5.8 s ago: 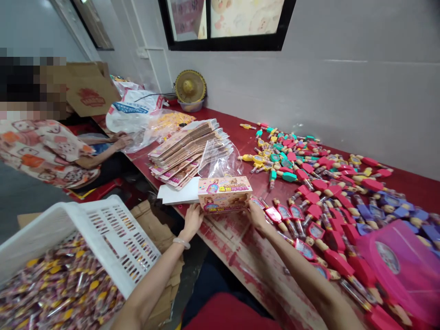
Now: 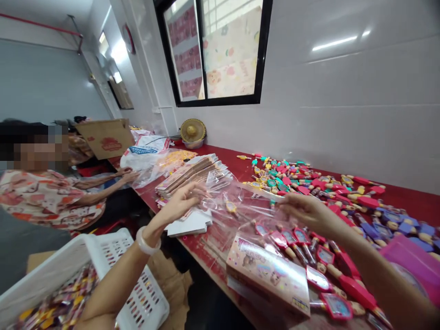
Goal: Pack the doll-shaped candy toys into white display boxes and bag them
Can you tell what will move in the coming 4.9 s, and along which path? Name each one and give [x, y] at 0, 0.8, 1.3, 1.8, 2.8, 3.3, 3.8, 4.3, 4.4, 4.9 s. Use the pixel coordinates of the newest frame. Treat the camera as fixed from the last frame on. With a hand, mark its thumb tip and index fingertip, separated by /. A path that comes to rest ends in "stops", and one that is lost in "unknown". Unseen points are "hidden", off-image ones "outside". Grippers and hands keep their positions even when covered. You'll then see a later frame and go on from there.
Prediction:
closed printed candy box: [268, 275] [268, 275] [268, 275] [268, 275] [258, 288] [253, 295] [237, 235] stops
clear plastic bag: [234, 209] [232, 201] [224, 205] [304, 259] [266, 278] [252, 286] [238, 243] [239, 253] stops
left hand: [207, 198]/[205, 196] [236, 225]/[223, 225] [145, 132]/[148, 153] [222, 176]/[211, 191] unknown
right hand: [278, 208]/[278, 213] [255, 202]/[244, 183] [331, 219]/[302, 201] [378, 181]/[378, 215] unknown

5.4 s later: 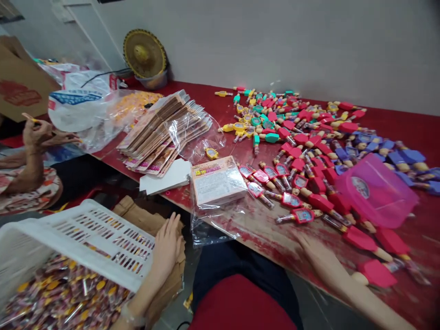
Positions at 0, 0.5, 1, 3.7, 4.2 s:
closed printed candy box: [218, 182] [222, 194] [228, 212] hidden hidden
clear plastic bag: [218, 202] [223, 202] [230, 215] hidden hidden
crumpled clear plastic wrapper: [195, 136] [195, 136] [195, 136] hidden [308, 185]
folding display box with white interior: hidden hidden hidden [234, 184] [257, 195]
left hand: [179, 235]/[180, 218] [189, 231]/[196, 226] [187, 225]/[192, 239] [238, 204]/[239, 197] [214, 129]/[212, 123]
right hand: [291, 233]/[276, 218] [264, 217]/[254, 216] [267, 218]/[265, 222] unknown

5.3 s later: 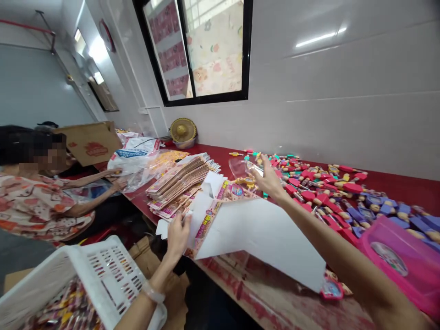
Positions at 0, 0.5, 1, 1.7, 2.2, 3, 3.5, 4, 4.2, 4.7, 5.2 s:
crumpled clear plastic wrapper: [244, 171] [249, 189] stops
folding display box with white interior: [241, 225] [229, 203] [269, 207] [255, 222] [238, 208] [219, 203] [228, 205] [223, 208] [227, 216] [232, 225] [235, 223]
left hand: [190, 215]/[190, 219] [206, 224]/[213, 223] [229, 237]/[234, 237] [248, 231]/[250, 236] [201, 240]/[211, 225] [220, 207]/[223, 199] [213, 241]/[233, 227] [218, 238]/[234, 223] [223, 243]/[239, 226] [202, 234]/[206, 211] [218, 228]/[213, 221]
right hand: [248, 167]/[256, 155] [272, 184]/[274, 158] [270, 210]/[305, 185] [305, 244]/[278, 208] [269, 221]/[267, 220] [249, 238]/[250, 211] [254, 217]/[256, 205] [270, 222]/[265, 201] [254, 217]/[263, 200] [268, 225]/[264, 212] [271, 220]/[259, 216]

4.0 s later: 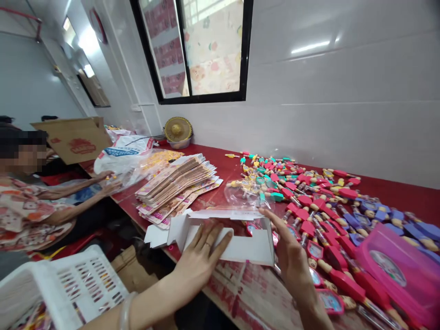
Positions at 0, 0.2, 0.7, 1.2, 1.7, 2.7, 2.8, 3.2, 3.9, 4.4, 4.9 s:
folding display box with white interior: [223, 234] [228, 238] [234, 252] [237, 250] [238, 251] [219, 224] [226, 219] [230, 200] stops
brown cardboard insert: hidden hidden hidden hidden hidden hidden hidden hidden [161, 227] [233, 290] [243, 271]
left hand: [212, 251]/[231, 234] [218, 257]/[236, 238] [194, 249]/[199, 220] [213, 240]/[207, 232] [216, 251]/[208, 231] [263, 288]/[259, 287] [266, 290]/[259, 280] [241, 240]/[243, 237] [148, 231]/[151, 229] [234, 272]/[229, 260] [239, 278]/[243, 282]
right hand: [274, 237]/[266, 212] [253, 229]/[262, 209] [268, 237]/[263, 222] [273, 234]/[258, 227] [261, 252]/[258, 235] [279, 275]/[277, 267] [285, 279]/[283, 272] [254, 270]/[251, 251] [249, 268]/[246, 260] [231, 263]/[235, 252] [260, 252]/[274, 238]

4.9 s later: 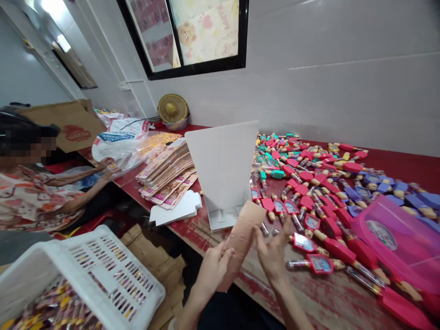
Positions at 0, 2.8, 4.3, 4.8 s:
brown cardboard insert: [239, 243] [232, 219] [223, 221] [223, 221]
left hand: [235, 250]/[240, 252] [231, 218]/[231, 209] [216, 207]/[209, 207] [212, 201]/[205, 202]
right hand: [256, 226]/[271, 214] [267, 292]/[251, 271] [235, 211]/[228, 209] [225, 205]/[219, 205]

